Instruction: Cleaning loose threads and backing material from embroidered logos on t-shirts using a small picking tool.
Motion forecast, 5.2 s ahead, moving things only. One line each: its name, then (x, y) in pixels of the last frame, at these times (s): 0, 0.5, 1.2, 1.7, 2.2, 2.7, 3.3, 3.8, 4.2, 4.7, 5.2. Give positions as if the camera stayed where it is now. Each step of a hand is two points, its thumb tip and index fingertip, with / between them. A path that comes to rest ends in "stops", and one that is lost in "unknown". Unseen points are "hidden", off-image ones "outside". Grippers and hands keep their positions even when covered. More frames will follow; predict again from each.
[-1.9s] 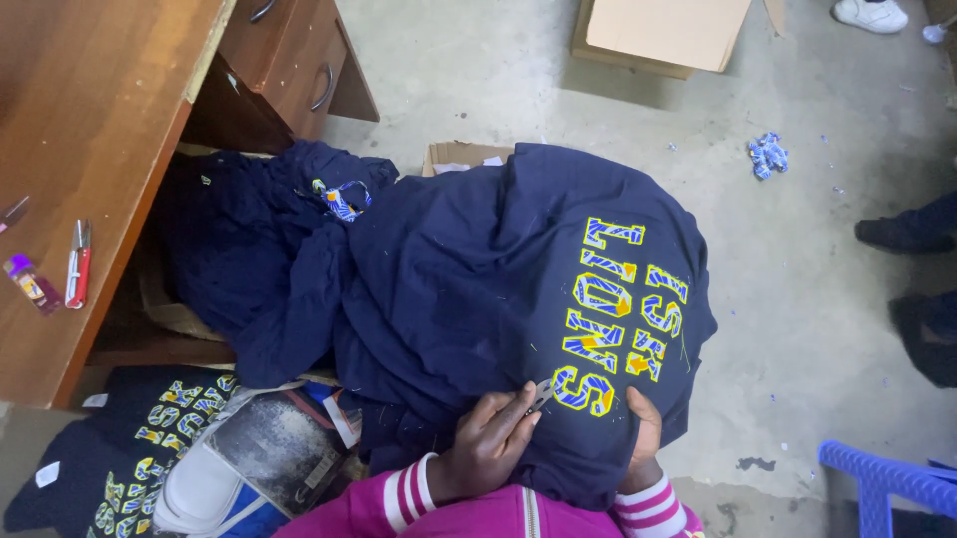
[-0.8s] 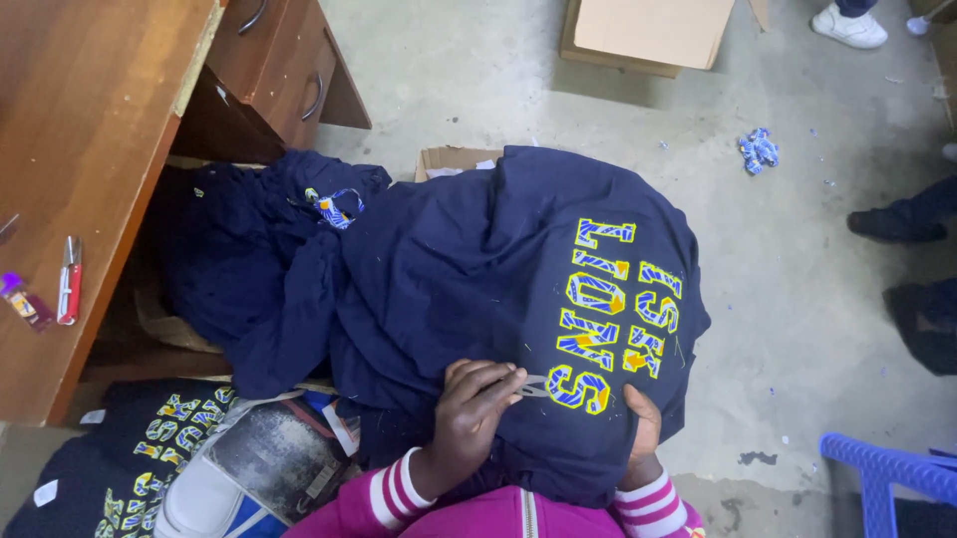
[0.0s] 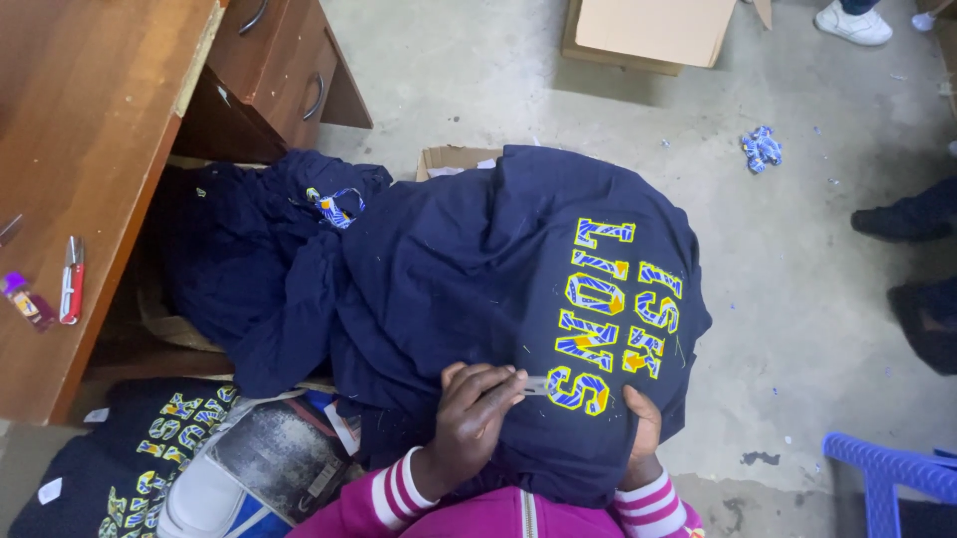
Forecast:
small metal thread snips: (529, 386) (531, 387) (528, 388) (536, 391) (538, 392) (537, 389) (560, 380) (548, 396) (565, 391) (564, 419) (572, 417)
left hand: (521, 390)/(525, 379) (523, 394)/(523, 376) (517, 390)/(522, 377) (526, 397)/(534, 381) (523, 393)/(532, 381) (519, 390)/(532, 379) (542, 381)/(557, 372) (536, 402)/(548, 389) (551, 398)/(565, 385) (559, 436)/(566, 403) (564, 437)/(569, 404)
right hand: (625, 386)/(599, 358) (624, 387)/(597, 357) (624, 387)/(598, 358) (600, 399)/(600, 373) (606, 392)/(599, 369) (594, 412)/(599, 398) (586, 416)/(591, 394) (594, 409)/(597, 386) (592, 413)/(593, 388) (603, 391)/(606, 357) (602, 386)/(601, 363)

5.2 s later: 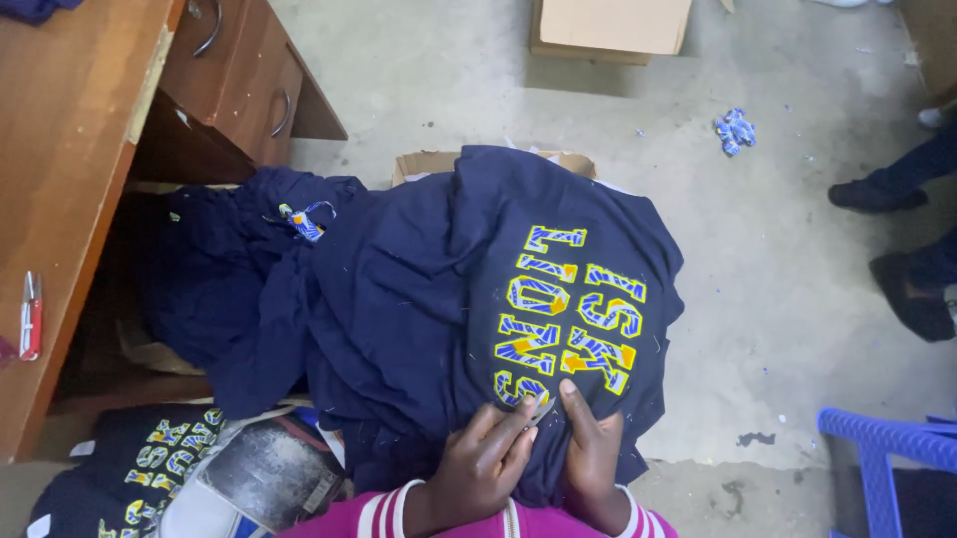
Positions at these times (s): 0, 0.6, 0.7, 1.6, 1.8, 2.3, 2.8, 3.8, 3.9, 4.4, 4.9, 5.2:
small metal thread snips: (537, 414) (537, 411) (538, 409) (507, 176) (511, 217) (526, 402) (529, 326) (537, 317) (536, 319) (532, 315) (521, 309) (523, 305)
navy ISK LIONS t-shirt: (495, 305) (499, 303) (499, 304) (505, 307) (507, 301) (491, 305) (506, 296) (504, 298) (504, 296) (504, 298) (512, 290) (515, 289)
left hand: (531, 434)/(532, 401) (527, 434)/(533, 403) (528, 433)/(532, 404) (508, 223)/(510, 220) (521, 236)/(539, 224) (531, 398)/(559, 396) (538, 344)/(527, 289) (516, 331)/(532, 309) (516, 331)/(533, 310) (512, 324)/(526, 302) (512, 320)/(513, 293) (513, 318)/(519, 295)
right hand: (565, 380)/(565, 357) (571, 383)/(588, 352) (571, 383)/(582, 355) (552, 438)/(545, 393) (575, 427)/(560, 390) (562, 345)/(553, 338) (569, 377)/(573, 336) (583, 340)/(576, 319) (584, 356)/(577, 338) (579, 345)/(573, 323) (606, 344)/(575, 318) (607, 348)/(578, 322)

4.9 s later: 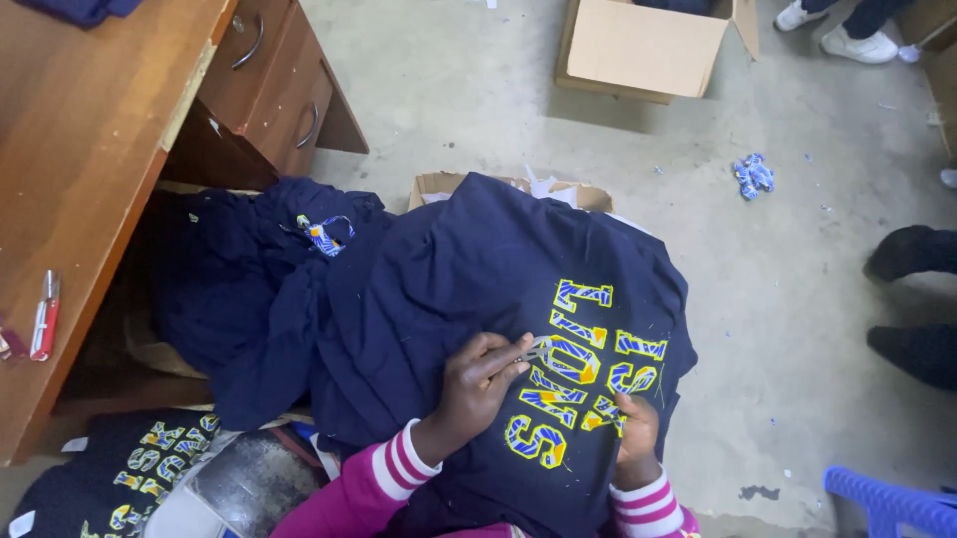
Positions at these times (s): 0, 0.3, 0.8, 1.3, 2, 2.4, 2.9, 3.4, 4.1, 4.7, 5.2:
small metal thread snips: (534, 351) (536, 348) (536, 356) (528, 269) (534, 302) (560, 305) (593, 308) (596, 315) (600, 312) stops
left hand: (524, 362)/(527, 335) (525, 360)/(534, 338) (536, 371)/(539, 334) (521, 288)/(527, 255) (549, 337)/(548, 300) (575, 312)/(583, 304) (590, 321)/(606, 286) (591, 324)/(607, 299) (591, 317)/(607, 299) stops
right hand: (618, 393)/(587, 363) (619, 398)/(590, 367) (594, 392)/(580, 354) (585, 391)/(577, 353) (630, 304)/(591, 320) (657, 307)/(616, 320) (647, 325)/(640, 331) (655, 328)/(642, 329) (653, 326)/(636, 326) (660, 329)/(645, 330) (652, 332)/(637, 331)

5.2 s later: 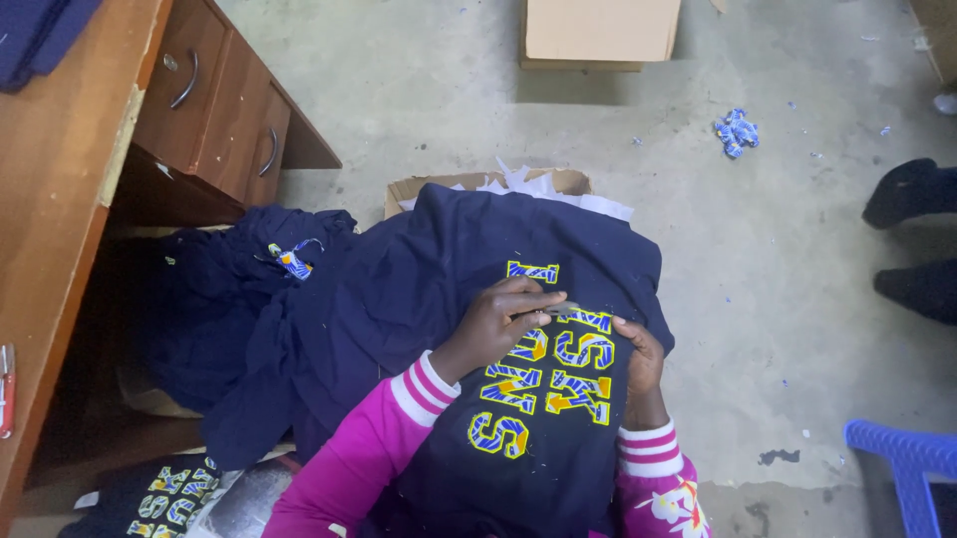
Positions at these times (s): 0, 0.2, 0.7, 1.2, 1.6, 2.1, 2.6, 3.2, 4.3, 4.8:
left hand: (549, 316)/(564, 295) (550, 318)/(565, 296) (549, 317)/(564, 298) (548, 314)/(565, 297) (545, 323)/(560, 300) (547, 324)/(562, 301) (546, 317)/(565, 295) (547, 308)/(571, 294) (554, 308)/(569, 296) (565, 319)/(581, 308)

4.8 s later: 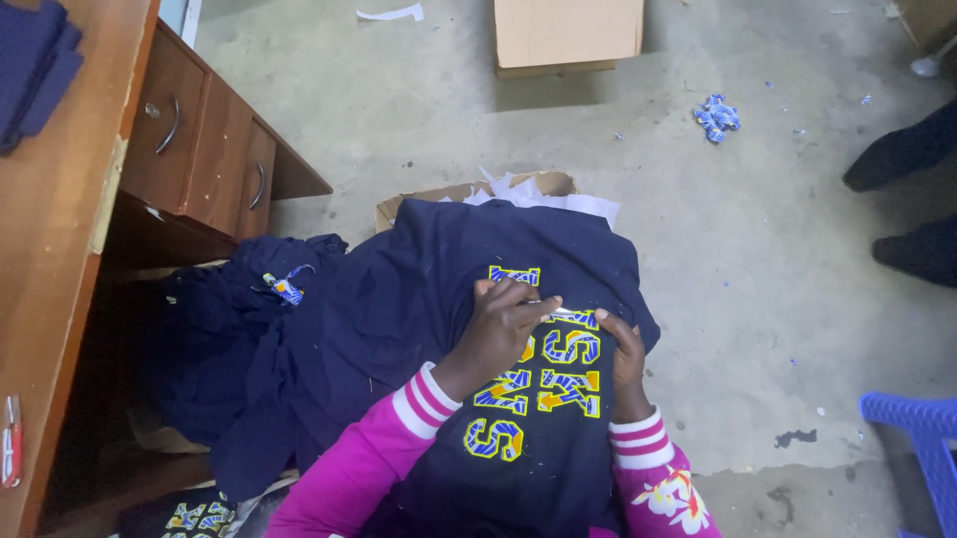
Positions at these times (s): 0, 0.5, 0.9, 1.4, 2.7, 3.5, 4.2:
small metal thread snips: (558, 311) (565, 308) (567, 309) (568, 307) (409, 339) (303, 376) (101, 377)
navy ISK LIONS t-shirt: (474, 341) (472, 339) (472, 338) (472, 338) (498, 338) (478, 297) (618, 303)
navy ISK LIONS t-shirt: (250, 365) (250, 365) (250, 365) (250, 365) (250, 365) (253, 394) (85, 359)
left hand: (546, 317)/(560, 305) (551, 319)/(567, 298) (555, 317)/(571, 298) (555, 312)/(569, 297) (400, 346)/(410, 319) (303, 382)/(277, 382) (124, 331)/(127, 329)
right hand: (599, 323)/(597, 319) (606, 325)/(605, 320) (611, 324)/(612, 320) (614, 316)/(616, 311) (517, 350)/(491, 291) (435, 334)/(419, 293) (231, 378)/(262, 320)

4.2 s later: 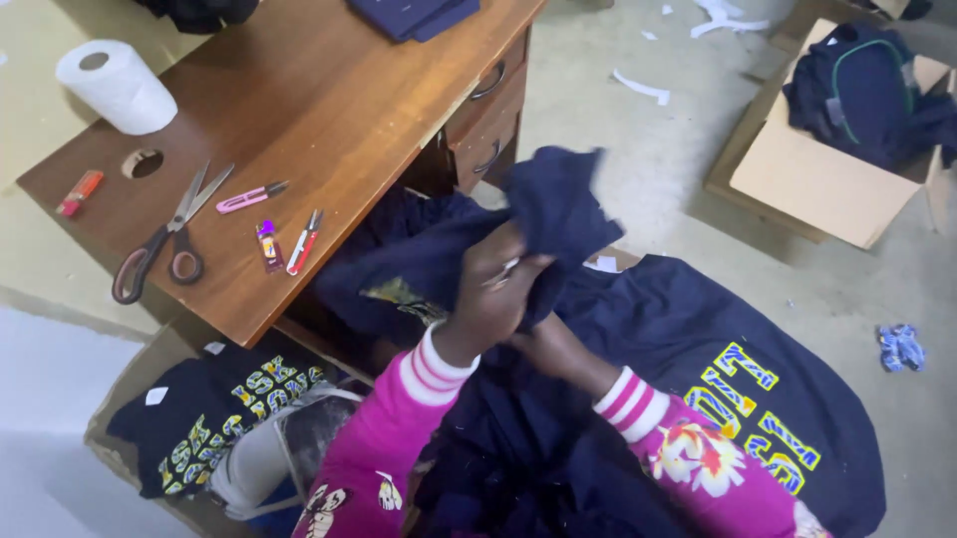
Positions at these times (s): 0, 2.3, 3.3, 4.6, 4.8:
small metal thread snips: (508, 266) (469, 322) (682, 344) (622, 532) outside
navy ISK LIONS t-shirt: (501, 247) (608, 402) (663, 449) (646, 418) (645, 415)
left hand: (549, 247)/(552, 248) (480, 318)/(484, 337) (667, 330)/(695, 314) outside outside
right hand: (503, 311)/(533, 282) outside outside (627, 492)/(593, 458) (638, 392)/(624, 357)

